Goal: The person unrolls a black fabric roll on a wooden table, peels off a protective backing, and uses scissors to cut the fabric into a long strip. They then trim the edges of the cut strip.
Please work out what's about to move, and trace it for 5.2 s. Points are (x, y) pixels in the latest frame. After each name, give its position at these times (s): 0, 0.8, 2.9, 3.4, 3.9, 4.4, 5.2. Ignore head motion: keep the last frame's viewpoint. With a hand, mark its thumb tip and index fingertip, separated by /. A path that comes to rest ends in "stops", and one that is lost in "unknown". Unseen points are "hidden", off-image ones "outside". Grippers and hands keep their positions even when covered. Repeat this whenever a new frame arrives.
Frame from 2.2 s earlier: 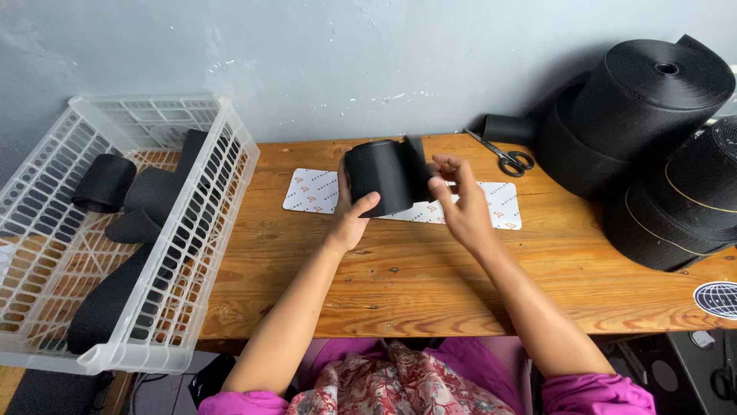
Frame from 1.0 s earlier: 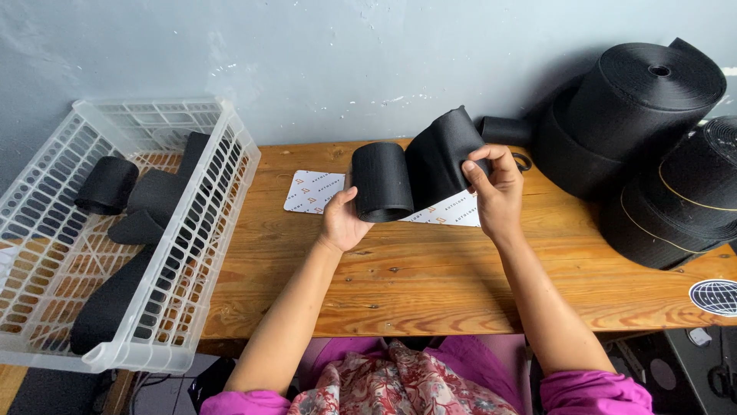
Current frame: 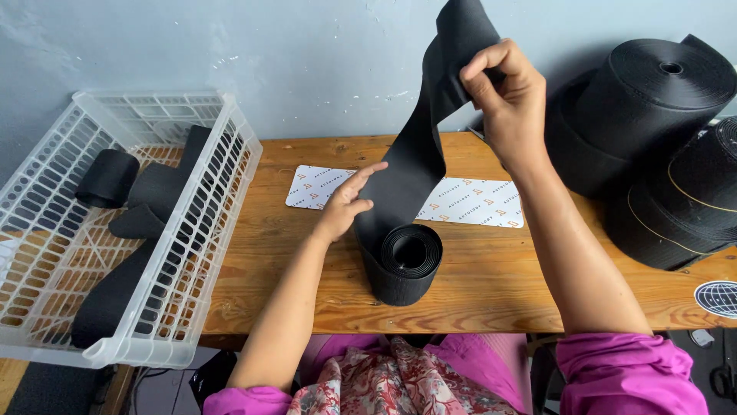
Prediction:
small roll of black fabric strip: (403, 225) (380, 226) (400, 257) (395, 252) (431, 216) (394, 236) (396, 230)
left hand: (370, 207)/(384, 167) (287, 154)/(277, 138) unknown
right hand: (464, 66)/(471, 75) (441, 229)/(431, 206) (544, 209)/(544, 186) (502, 208)/(502, 199) (475, 216)/(476, 208) (433, 245)/(440, 213) (441, 229)/(468, 166)

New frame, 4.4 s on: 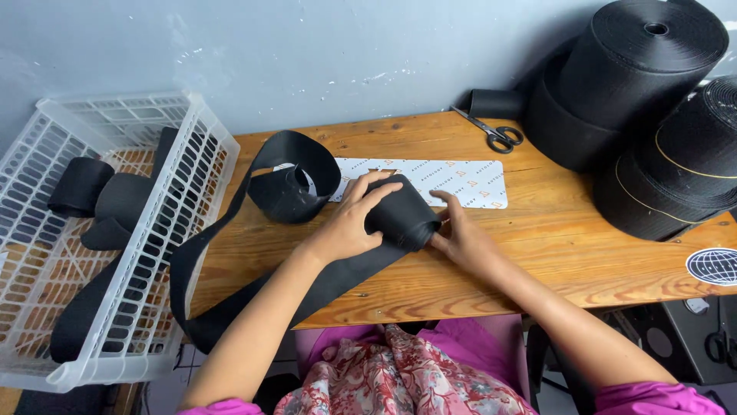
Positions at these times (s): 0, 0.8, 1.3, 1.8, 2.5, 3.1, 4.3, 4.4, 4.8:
small roll of black fabric strip: (380, 231) (380, 225) (385, 210) (379, 203) (371, 209) (316, 209) (326, 229) (324, 228) (311, 231)
left hand: (381, 233)/(400, 181) (402, 190)/(396, 174) (383, 232)/(376, 151) (371, 187)/(366, 147) (351, 214)/(344, 178) (285, 194)/(246, 163) (268, 237)/(266, 243) (256, 232)/(256, 231) (399, 251)/(397, 236)
right hand: (421, 236)/(427, 203) (427, 220)/(450, 154) (432, 195)/(440, 180) (448, 173)/(451, 143) (422, 193)/(434, 198) (457, 196)/(472, 183) (429, 253)/(423, 205) (424, 249)/(416, 204) (406, 236)/(410, 199)

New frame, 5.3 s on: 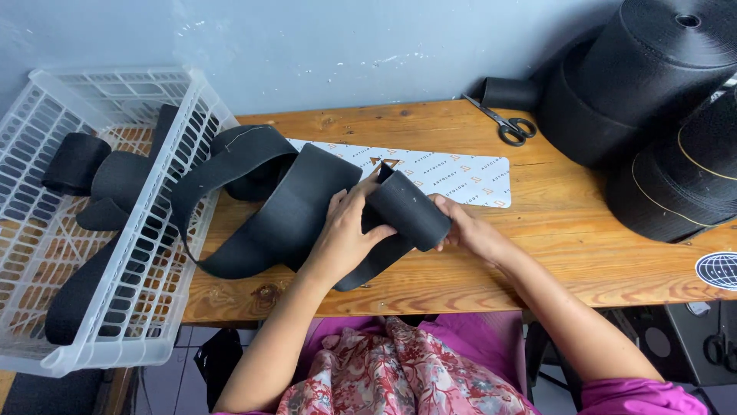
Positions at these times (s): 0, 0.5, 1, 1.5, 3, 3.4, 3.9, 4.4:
small roll of black fabric strip: (311, 207) (315, 200) (297, 201) (294, 199) (299, 179) (305, 182) (307, 182) (312, 176)
black strip with white printed backing and logo cutout: (388, 165) (388, 165) (388, 165) (388, 165) (388, 165) (379, 130) (375, 131) (388, 127)
left hand: (395, 233)/(378, 186) (392, 217)/(363, 210) (355, 185)/(367, 160) (386, 185)/(385, 174) (381, 156)/(406, 131) (380, 166)/(411, 140) (386, 161)/(407, 136) (395, 164)/(427, 135)
right hand: (438, 195)/(422, 210) (437, 212)/(418, 184) (425, 218)/(424, 180) (436, 223)/(426, 184) (455, 146)/(446, 133) (429, 173)/(438, 130) (438, 163)/(433, 142) (463, 154)/(459, 125)

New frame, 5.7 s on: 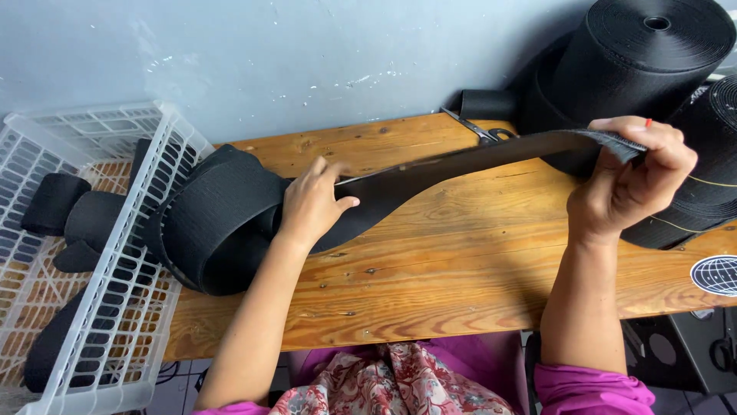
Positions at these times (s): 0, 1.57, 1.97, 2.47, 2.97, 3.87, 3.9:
small roll of black fabric strip: (253, 211) (281, 143) (264, 154) (237, 170) (242, 176) (240, 199) (237, 199)
black strip with white printed backing and logo cutout: (401, 168) (473, 64) (442, 118) (398, 218) (421, 208) (433, 212) (433, 212)
left hand: (356, 202)/(345, 159) (277, 115)/(279, 106) (272, 183)/(285, 172) (261, 206)/(272, 197) (290, 234)/(293, 222) (314, 247)/(326, 200) (315, 247)/(325, 199)
right hand: (614, 136)/(635, 141) (728, 155)/(708, 145) (679, 137)/(656, 133) (570, 244)/(539, 240) (525, 231)/(517, 219) (337, 244)/(333, 209) (337, 244)/(333, 209)

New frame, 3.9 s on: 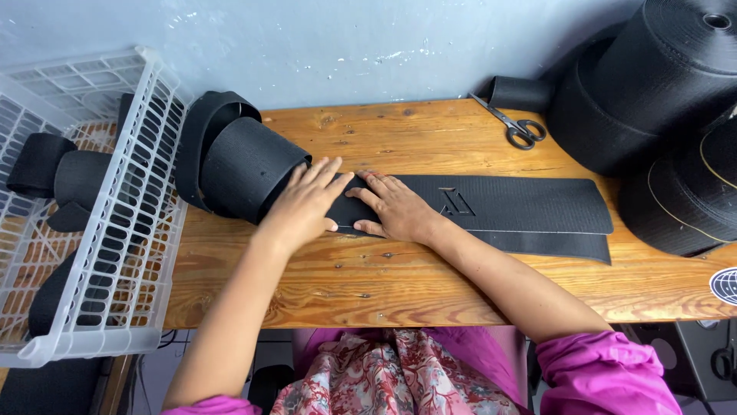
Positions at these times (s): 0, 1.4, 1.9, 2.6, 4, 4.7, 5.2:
small roll of black fabric strip: (256, 173) (247, 190) (253, 197) (291, 211) (285, 170) (271, 173) (271, 174)
black strip with white printed backing and logo cutout: (456, 203) (461, 217) (459, 211) (469, 204) (458, 217) (461, 220) (459, 229)
left hand: (332, 229)/(347, 180) (346, 227)/(347, 186) (345, 226)/(346, 190) (258, 206)/(222, 164) (362, 191)/(368, 172) (362, 205)/(371, 176) (360, 210)/(370, 181)
right hand: (354, 227)/(352, 192) (357, 245)/(353, 203) (379, 240)/(373, 198) (391, 238)/(378, 201) (378, 234)/(378, 196) (389, 227)/(393, 186) (422, 240)/(426, 189)

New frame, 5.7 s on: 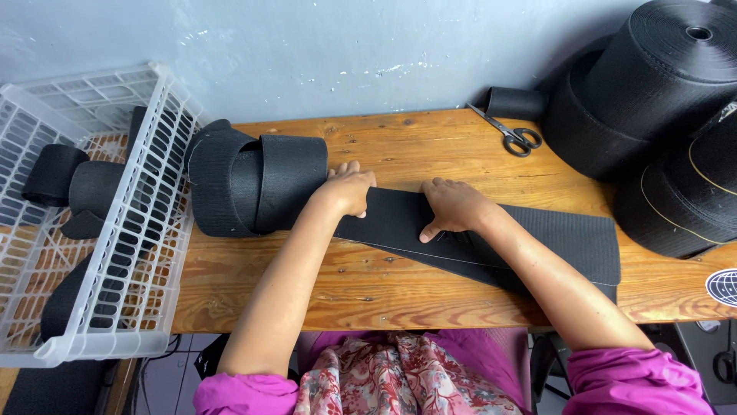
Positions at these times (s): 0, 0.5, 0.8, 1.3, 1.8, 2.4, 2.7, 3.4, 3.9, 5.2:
black strip with white printed backing and logo cutout: (458, 234) (464, 207) (462, 183) (451, 197) (424, 196) (404, 201) (388, 212) (382, 222) (375, 222) (371, 238)
left hand: (360, 214)/(371, 186) (362, 197)/(374, 171) (384, 189)/(389, 169) (365, 205)/(375, 185) (393, 204)/(397, 190) (373, 203)/(369, 200) (414, 206)/(417, 171) (426, 184)/(427, 163) (412, 174)/(395, 168) (419, 191)/(393, 179)
right hand: (423, 243)/(425, 193) (432, 202)/(434, 176) (440, 190)/(443, 164) (469, 187)/(469, 161) (438, 192)/(439, 175) (525, 172)/(539, 157) (517, 186)/(531, 180) (541, 173)/(542, 143) (494, 154)/(506, 157) (502, 143)/(499, 140)

